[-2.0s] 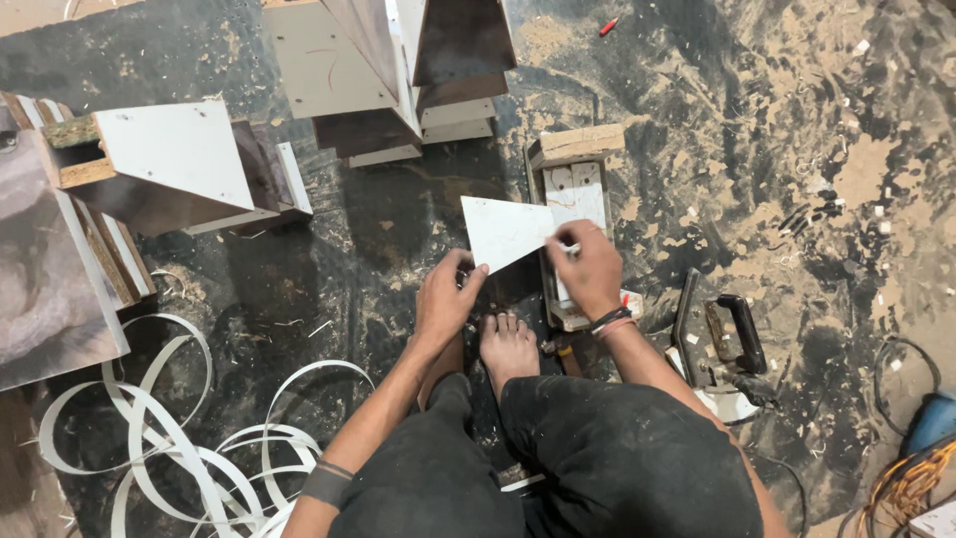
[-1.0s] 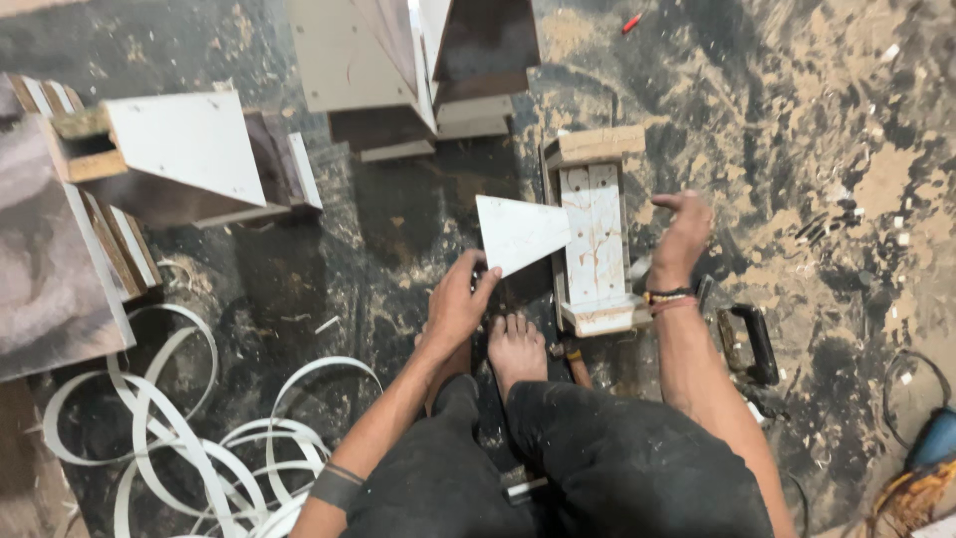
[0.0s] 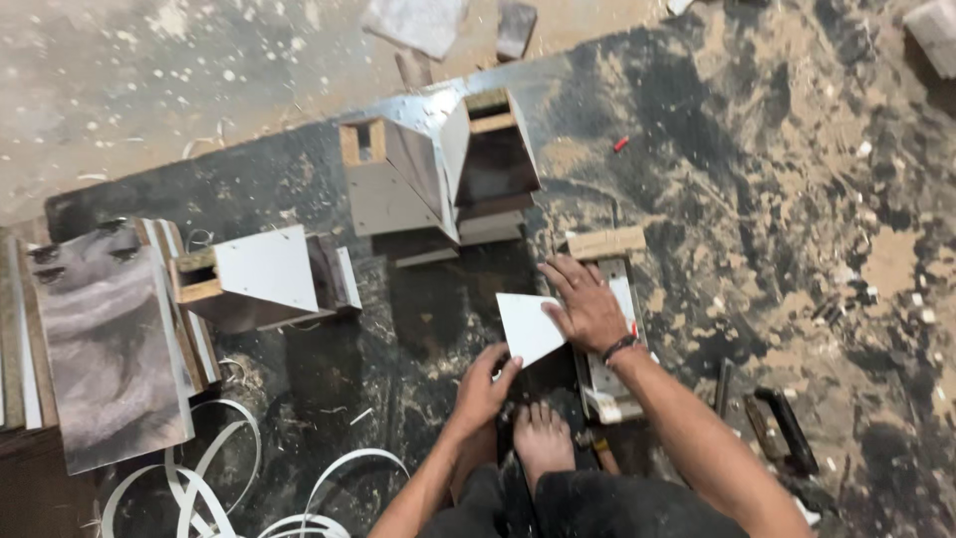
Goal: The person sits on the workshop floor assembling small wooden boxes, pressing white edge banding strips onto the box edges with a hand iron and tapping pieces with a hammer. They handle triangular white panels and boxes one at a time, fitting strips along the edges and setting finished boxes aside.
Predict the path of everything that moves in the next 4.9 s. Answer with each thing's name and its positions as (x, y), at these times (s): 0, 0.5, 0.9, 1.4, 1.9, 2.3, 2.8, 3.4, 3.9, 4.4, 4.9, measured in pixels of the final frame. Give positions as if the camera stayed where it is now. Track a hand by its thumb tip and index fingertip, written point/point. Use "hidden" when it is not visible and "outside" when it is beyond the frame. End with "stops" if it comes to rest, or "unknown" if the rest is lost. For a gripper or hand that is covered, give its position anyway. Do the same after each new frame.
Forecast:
long marble-patterned wooden tray box: (605, 321) (605, 321) (615, 330) (592, 329) (588, 334) (582, 335) (583, 331) (597, 326) stops
left hand: (517, 362)/(512, 347) (524, 365)/(518, 348) (503, 370)/(500, 354) (504, 370)/(500, 355) (507, 369)/(502, 350) (503, 367)/(497, 350) (509, 366)/(500, 353) (504, 366)/(495, 354) (516, 366)/(502, 356) (511, 382)/(503, 368) (510, 380)/(500, 367)
right hand: (541, 308)/(539, 270) (594, 305)/(594, 301) (595, 325)/(643, 287) (579, 332)/(605, 284) (580, 343)/(619, 322) (572, 360)/(619, 306) (570, 384)/(602, 307) (577, 377)/(608, 312) (573, 374)/(595, 309) (556, 352)/(580, 320) (622, 315)/(633, 300)

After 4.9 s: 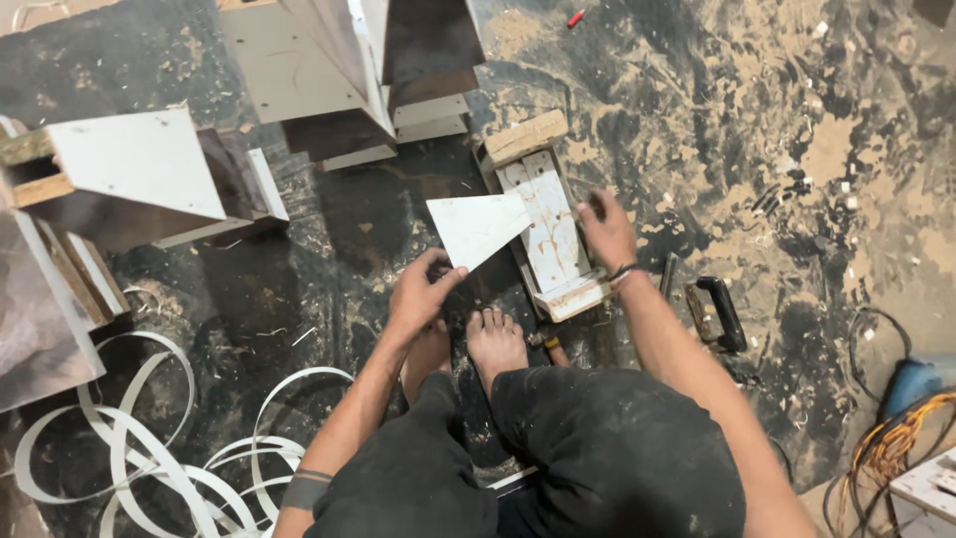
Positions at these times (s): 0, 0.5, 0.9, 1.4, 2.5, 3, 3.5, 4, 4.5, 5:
wooden-handled hammer with yellow band: (557, 354) (557, 354) (557, 354) (563, 378) (548, 371) (557, 360) (541, 341) (462, 289) (255, 383) outside
left hand: (464, 271)/(453, 261) (446, 262)/(444, 259) (401, 308)/(400, 300) (469, 359)/(473, 352) (462, 356)/(464, 343) (461, 354)/(461, 342) (481, 348)/(478, 335) (423, 337)/(425, 323) outside/(205, 524) outside
right hand: (575, 201)/(586, 185) (564, 219)/(578, 196) (588, 273)/(591, 258) (576, 416)/(576, 408) (558, 385)/(576, 371) (515, 348)/(525, 334) (479, 330)/(475, 305) (452, 330)/(443, 311) (265, 455)/(228, 457) outside

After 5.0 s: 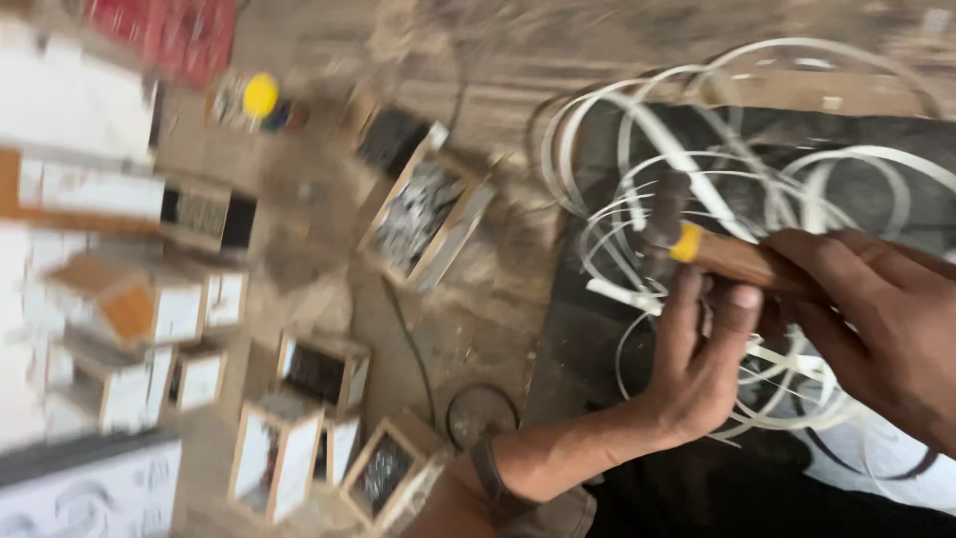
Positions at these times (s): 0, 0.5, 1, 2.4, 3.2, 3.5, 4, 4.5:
wooden-handled hammer with yellow band: (739, 260) (745, 379) (785, 432) (336, 476) (347, 475) (362, 473) (359, 473) (409, 424)
left hand: (746, 295)/(765, 285) (714, 415)/(703, 367) (775, 474)/(792, 453) (412, 448)/(394, 445) (380, 461)/(373, 454) (379, 464)/(384, 457) (401, 462)/(397, 461) (357, 406)/(344, 402)
right hand: (787, 299)/(774, 233) (781, 392)/(762, 356) (834, 466)/(821, 395) (357, 494)/(339, 452) (371, 493)/(357, 451) (389, 496)/(370, 449) (388, 495)/(373, 454) (446, 444)/(412, 401)

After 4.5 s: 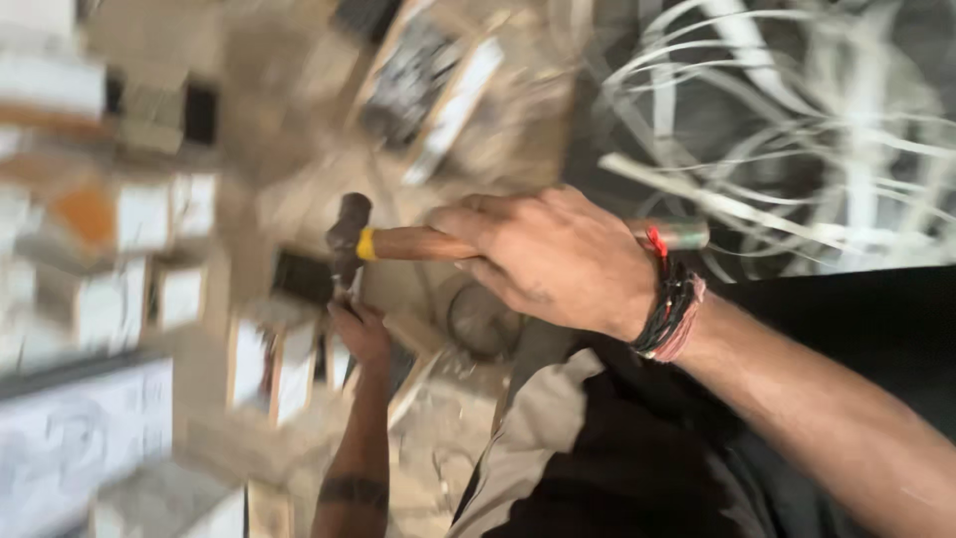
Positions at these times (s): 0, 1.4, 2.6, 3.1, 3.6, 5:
wooden-handled hammer with yellow band: (426, 244) outside outside outside outside outside
left hand: (354, 290)/(339, 288) outside outside outside outside outside
right hand: (469, 265)/(428, 217) outside outside outside outside outside

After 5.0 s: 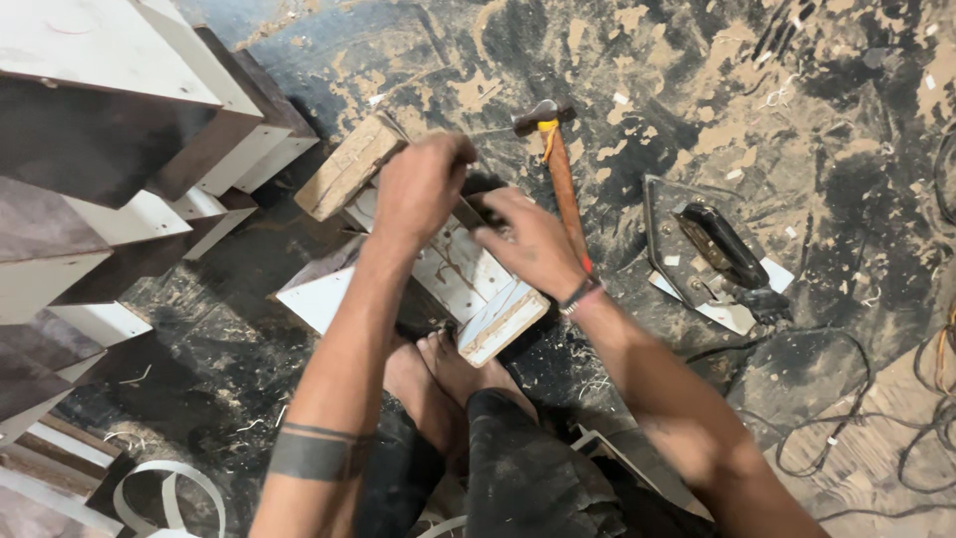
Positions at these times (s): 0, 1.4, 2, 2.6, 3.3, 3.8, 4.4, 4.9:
long marble-patterned wooden tray box: (438, 251) (416, 237) stops
wooden-handled hammer with yellow band: (563, 182) (565, 189) (565, 188) (557, 181) (534, 193) (553, 186) (543, 190) (580, 206)
left hand: (459, 166)/(468, 156) (476, 160)/(495, 134) (493, 153)/(486, 133) (467, 140)/(481, 127) (458, 145)/(468, 111) (456, 144)/(460, 88) (449, 147)/(452, 77) unknown
right hand: (478, 233)/(482, 199) (557, 249)/(575, 220) (553, 249)/(570, 224) (548, 248)/(564, 219) (550, 250)/(562, 212) (558, 247)/(570, 207) (557, 250)/(570, 211) (569, 256)/(578, 229)

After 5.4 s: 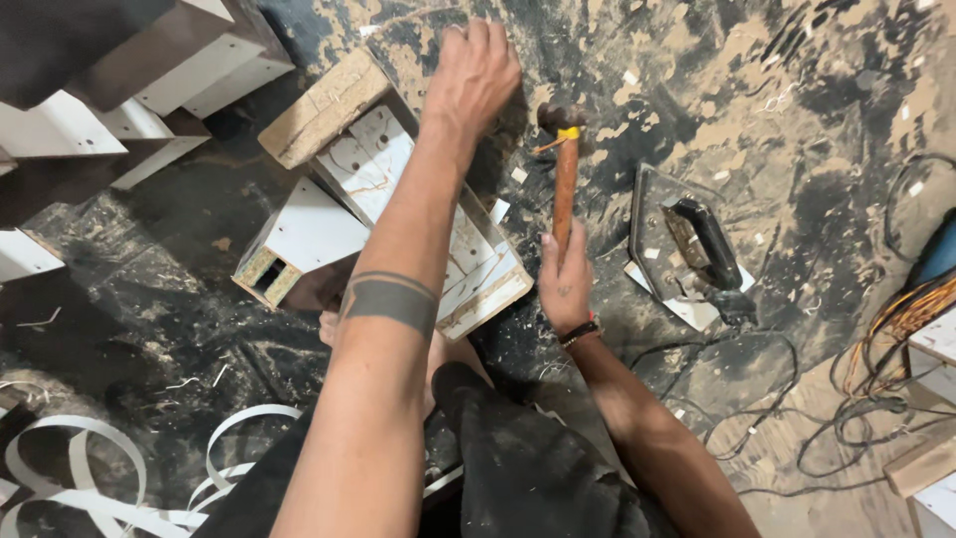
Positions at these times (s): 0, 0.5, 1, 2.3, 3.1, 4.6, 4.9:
long marble-patterned wooden tray box: (388, 187) (388, 187) (388, 187) (388, 187) (388, 187) (450, 188) (462, 183)
wooden-handled hammer with yellow band: (566, 182) (573, 185) (587, 240) (565, 245) (576, 156) (536, 168) (536, 168)
left hand: (508, 39)/(500, 30) (525, 171)/(537, 158) (514, 180)/(524, 175) (508, 170)/(517, 164) (448, 181)/(467, 151) (333, 293)/(249, 242) (332, 293)/(250, 243)
right hand: (549, 231)/(566, 210) (561, 244)/(566, 218) (579, 294)/(581, 267) (574, 295)/(575, 271) (573, 220)/(597, 185) (437, 276)/(443, 174) (449, 256)/(453, 162)

